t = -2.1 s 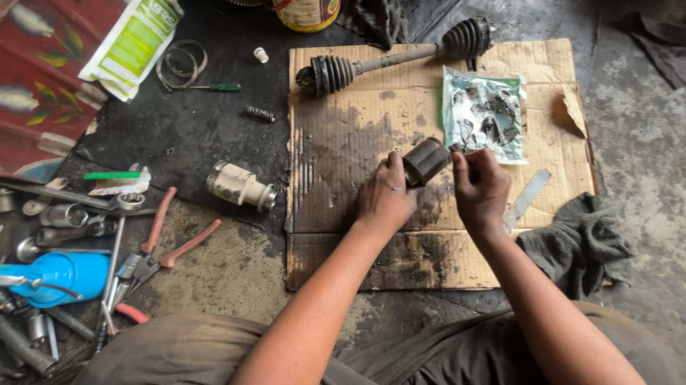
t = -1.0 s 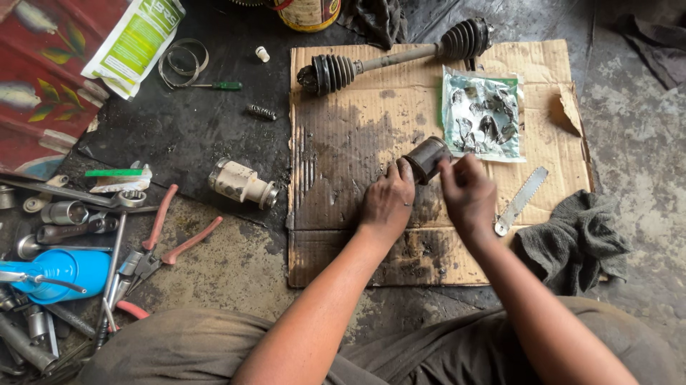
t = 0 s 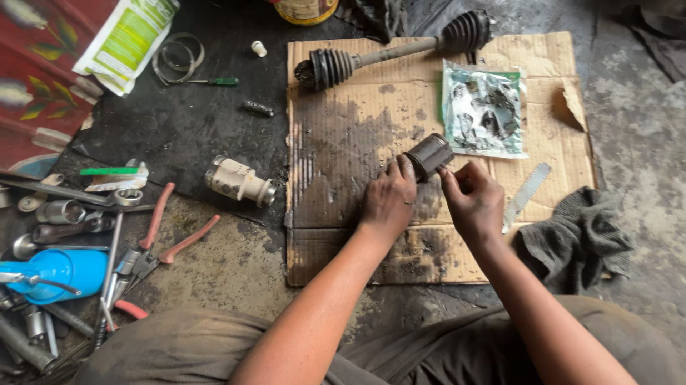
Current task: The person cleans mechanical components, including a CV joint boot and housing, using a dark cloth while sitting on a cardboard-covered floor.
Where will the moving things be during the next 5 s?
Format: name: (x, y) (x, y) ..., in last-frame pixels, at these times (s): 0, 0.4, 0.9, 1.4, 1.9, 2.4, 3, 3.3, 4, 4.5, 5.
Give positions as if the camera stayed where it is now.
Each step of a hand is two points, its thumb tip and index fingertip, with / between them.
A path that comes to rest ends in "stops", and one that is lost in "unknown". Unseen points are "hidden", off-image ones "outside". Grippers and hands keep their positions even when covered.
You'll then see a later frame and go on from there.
dark metal CV joint housing: (427, 158) (427, 157) (426, 156) (430, 158) (425, 161) (418, 156) (415, 156) (415, 157) (420, 155) (413, 152) (421, 158)
small dark folded abrasive cloth: (444, 168) (439, 168) (453, 148) (459, 154) (480, 159) (494, 135) (477, 143) (466, 147) (446, 148) (472, 138) (435, 166)
left hand: (401, 178)/(400, 154) (400, 177)/(401, 151) (398, 180)/(399, 153) (400, 185)/(403, 153) (398, 187)/(395, 151) (393, 180)/(380, 162) (421, 178)/(407, 169) (417, 176)/(388, 160) (402, 182)/(395, 166) (398, 151)/(398, 171) (396, 187)/(391, 161)
right hand: (445, 178)/(453, 190) (437, 172)/(444, 187) (455, 149)/(458, 165) (460, 157)/(459, 170) (493, 146)/(474, 162) (499, 142)/(501, 143) (479, 143)/(485, 143) (469, 148)/(474, 143) (451, 154)/(454, 148) (478, 145)/(481, 135) (456, 155)/(441, 157)

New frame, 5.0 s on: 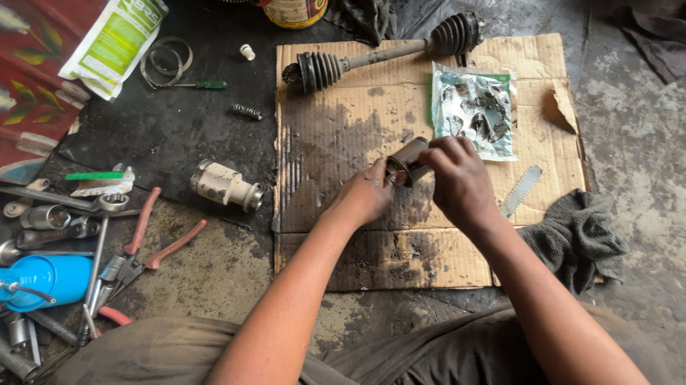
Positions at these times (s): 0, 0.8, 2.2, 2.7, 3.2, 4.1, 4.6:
small dark folded abrasive cloth: (419, 170) (430, 158) (420, 172) (416, 174) (424, 173) (438, 164) (434, 158)
left hand: (382, 192)/(377, 166) (393, 185)/(384, 160) (393, 188)/(390, 166) (398, 188)/(388, 165) (395, 188)/(388, 167) stops
right hand: (439, 159)/(425, 161) (462, 149)/(437, 153) (436, 165)/(430, 164) (443, 177)/(425, 172) (449, 170)/(431, 167) (462, 174)/(441, 166) (455, 166)/(440, 159)

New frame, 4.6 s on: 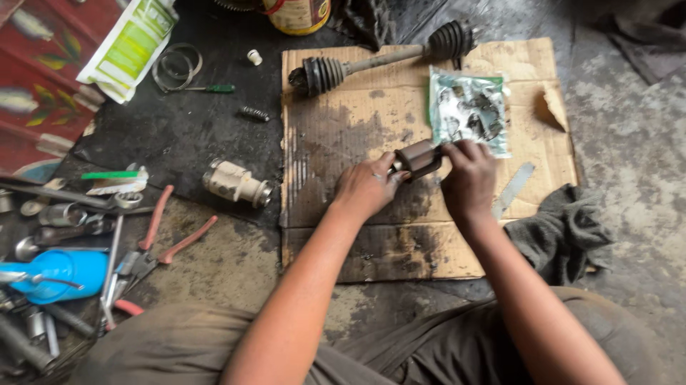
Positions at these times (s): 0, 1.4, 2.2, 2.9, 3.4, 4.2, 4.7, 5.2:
small dark folded abrasive cloth: (438, 152) (421, 166) (423, 171) (454, 150) (447, 151) (437, 153) (442, 162) (434, 180)
left hand: (401, 176)/(393, 156) (400, 180)/(396, 160) (402, 179)/(395, 164) (392, 184)/(399, 154) (385, 179)/(397, 151) (389, 179)/(394, 153) (394, 190)/(398, 159) (404, 185)/(400, 152)
right hand: (458, 159)/(444, 152) (446, 171)/(425, 164) (436, 172)/(424, 166) (457, 160)/(451, 149) (424, 162)/(413, 163) (440, 163)/(435, 151) (452, 175)/(440, 169) (439, 189)/(432, 180)

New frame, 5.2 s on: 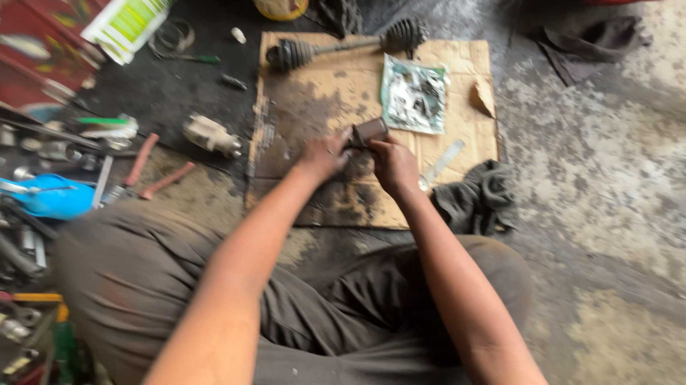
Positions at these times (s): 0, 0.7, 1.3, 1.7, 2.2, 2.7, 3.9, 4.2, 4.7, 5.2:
small dark folded abrasive cloth: (370, 144) (380, 140) (365, 125) (352, 136) (404, 120) (356, 128) (367, 138) (359, 137) (370, 129) (406, 127)
left hand: (352, 153)/(350, 126) (350, 158)/(345, 130) (341, 156)/(344, 135) (339, 154)/(341, 126) (342, 157)/(339, 143) (352, 158)/(349, 153) (350, 157)/(345, 142) (351, 157)/(344, 141) (349, 156)/(343, 132) (349, 162)/(340, 140)
right hand: (373, 152)/(368, 144) (386, 148)/(381, 135) (368, 132)/(366, 124) (358, 130)/(352, 129) (405, 117)/(406, 111) (359, 134)/(356, 127) (371, 137)/(366, 133) (363, 143)/(359, 138) (374, 134)/(368, 129) (407, 123)/(410, 117)

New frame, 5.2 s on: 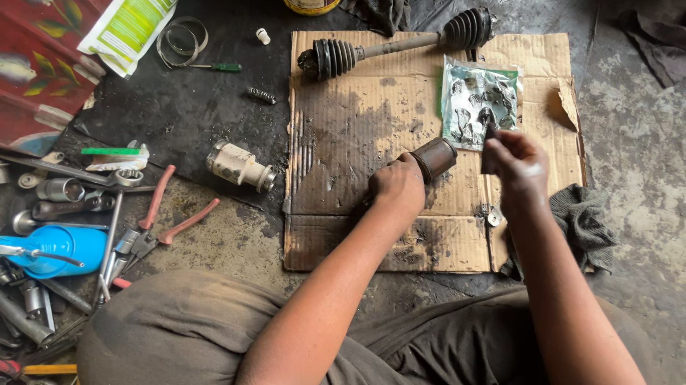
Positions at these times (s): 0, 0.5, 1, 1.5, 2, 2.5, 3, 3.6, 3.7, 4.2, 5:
small dark folded abrasive cloth: (489, 150) (441, 143) (448, 143) (437, 159) (469, 136) (451, 129) (433, 147) (431, 152) (471, 118) (503, 130) (496, 126)
left hand: (410, 188)/(398, 161) (419, 203)/(403, 155) (414, 195)/(406, 153) (419, 203)/(402, 161) (408, 196)/(402, 152) (412, 182)/(401, 150) (414, 172)/(401, 150) (405, 191)/(397, 153) (404, 185)/(397, 148) (403, 175)/(397, 153) (400, 189)/(393, 157)
right hand: (492, 146)/(494, 137) (444, 151)/(430, 150) (452, 147)/(444, 146) (445, 161)/(437, 157) (472, 146)/(470, 142) (458, 139)/(452, 132) (440, 147)/(431, 144) (448, 151)/(432, 144) (477, 133)/(466, 124) (510, 124)/(508, 116) (501, 125)/(503, 117)

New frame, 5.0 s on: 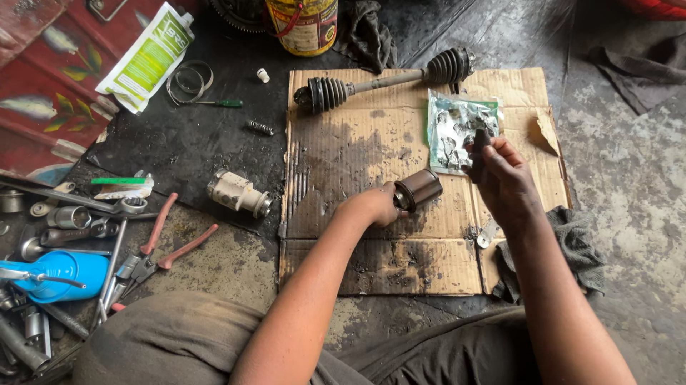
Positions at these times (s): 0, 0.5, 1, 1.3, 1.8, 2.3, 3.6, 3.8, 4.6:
dark metal CV joint housing: (415, 191) (411, 182) (410, 182) (413, 179) (428, 173) (428, 173) (411, 180) (413, 183) (412, 186)
small dark folded abrasive cloth: (479, 153) (453, 173) (433, 166) (434, 160) (456, 149) (443, 149) (404, 183) (422, 177) (407, 183)
left hand: (394, 213)/(387, 183) (392, 205)/(387, 186) (391, 207)/(387, 188) (389, 201)/(386, 185) (391, 160)/(398, 161) (399, 127)/(456, 146) (411, 197)/(405, 180) (418, 204)/(403, 183) (420, 205)/(405, 184)
right hand: (484, 152)/(485, 145) (445, 174)/(445, 169) (436, 157)/(426, 163) (439, 155)/(427, 159) (464, 154)/(461, 148) (454, 155)/(455, 154) (426, 187)/(418, 183) (437, 179)/(432, 174) (422, 181)/(417, 174)

